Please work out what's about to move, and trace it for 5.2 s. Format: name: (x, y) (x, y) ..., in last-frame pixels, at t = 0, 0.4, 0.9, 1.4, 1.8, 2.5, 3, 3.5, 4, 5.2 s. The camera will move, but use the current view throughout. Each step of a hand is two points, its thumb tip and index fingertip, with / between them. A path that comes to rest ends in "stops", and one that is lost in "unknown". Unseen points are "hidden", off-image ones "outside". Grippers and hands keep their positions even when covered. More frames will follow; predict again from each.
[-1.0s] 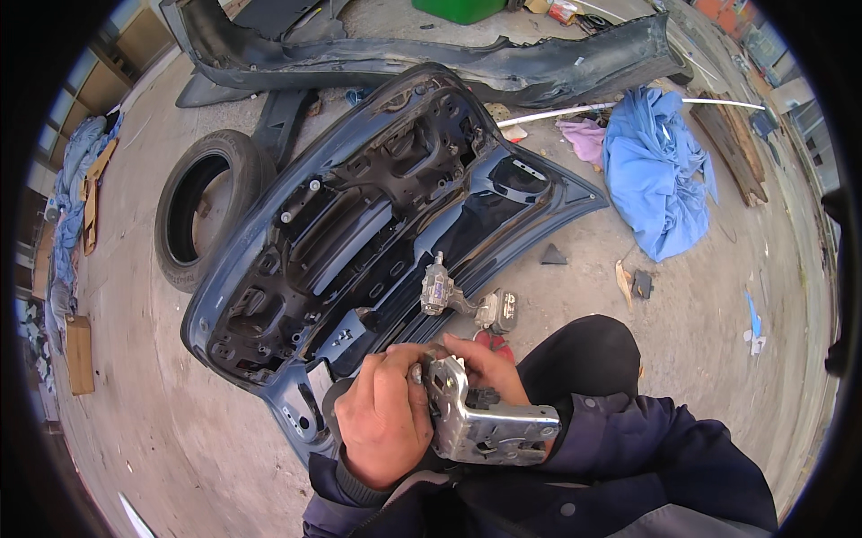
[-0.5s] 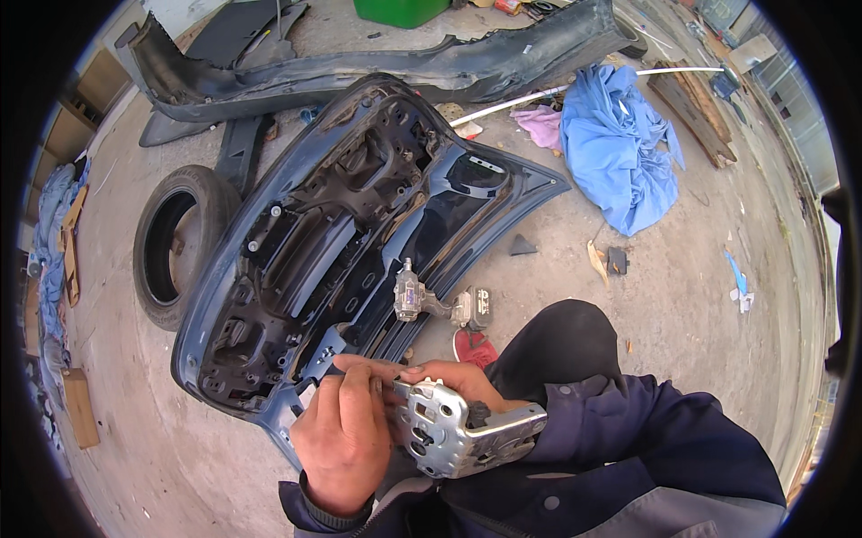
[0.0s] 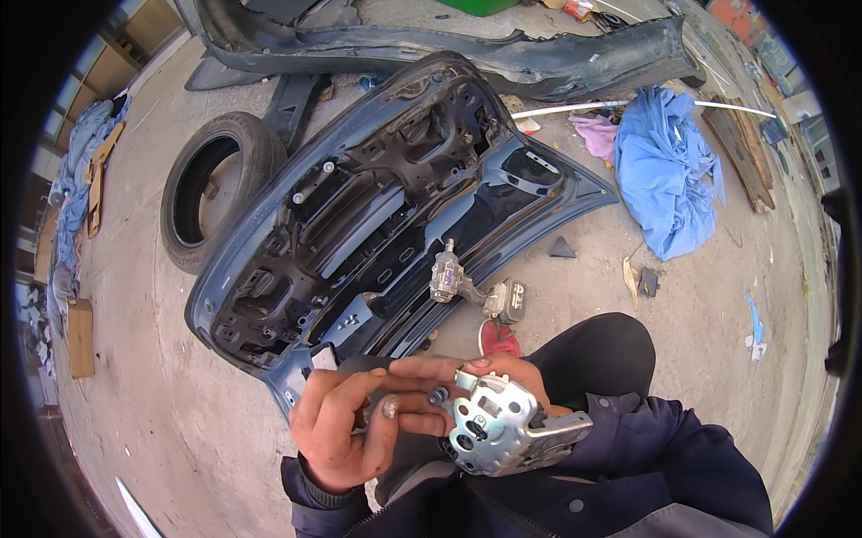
silver metal trunk latch: (501, 426) (500, 437) (496, 439) (523, 435) (527, 427) (514, 431) (507, 425) (496, 437) (487, 445) (484, 456)
black smartphone: (325, 362) (325, 362) (325, 362) (325, 362) (325, 362) (325, 362) (325, 362) (325, 362) (327, 366) (423, 383)
small metal bolts: (350, 321) (350, 321) hidden hidden hidden hidden (412, 391) hidden hidden hidden
small chrome socket: (438, 395) (440, 407) (443, 419) (475, 411) (482, 403) (471, 405) (459, 396) (450, 409) (440, 423) hidden
left hand: (382, 390)/(370, 366) (390, 419)/(389, 404) (328, 349)/(334, 342) (366, 320)/(351, 313) (366, 320)/(358, 314) (363, 328)/(353, 323) (404, 397)/(399, 380) (434, 438)/(426, 417) (343, 378)/(317, 376) (416, 449)/(380, 370)
right hand: (472, 364)/(396, 370) (471, 406)/(439, 408) (498, 400)/(434, 412) (514, 394)/(466, 404) (520, 386)/(472, 397) (515, 392)/(461, 399) (485, 377)/(445, 392) (470, 389)/(436, 404) (478, 398)/(430, 416) (436, 413)/(423, 438)

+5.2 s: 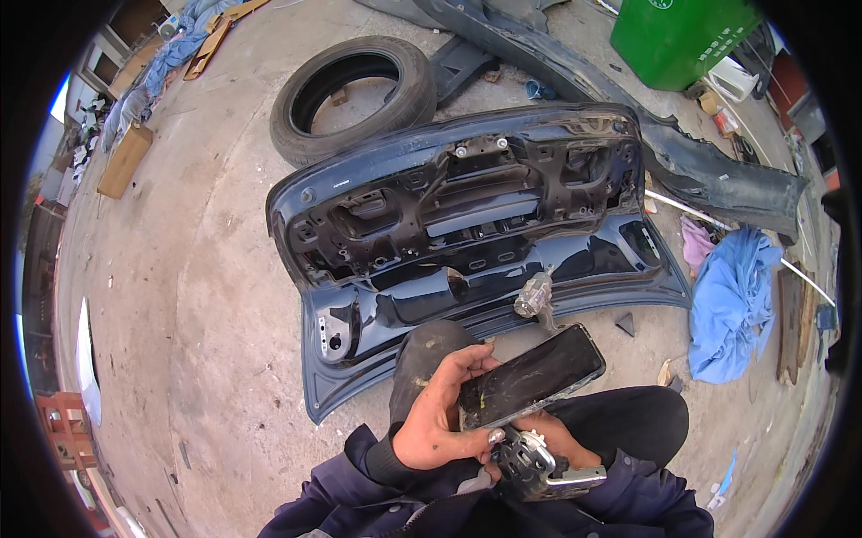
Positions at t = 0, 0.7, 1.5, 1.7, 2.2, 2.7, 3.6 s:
black smartphone: (532, 377) (525, 381) (508, 378) (508, 378) (499, 374) (506, 379) (489, 377)
left hand: (497, 435)/(490, 347) (495, 439)/(481, 353) (485, 444)/(461, 360) (486, 442)/(461, 359) (485, 438)/(448, 355) (490, 443)/(456, 361) (486, 436)/(438, 361)
right hand: (511, 409)/(484, 427) (520, 429)/(489, 427) (531, 397)/(519, 435) (523, 395)/(512, 433) (509, 411)/(488, 414) (506, 400)/(489, 407) (507, 398)/(455, 368)

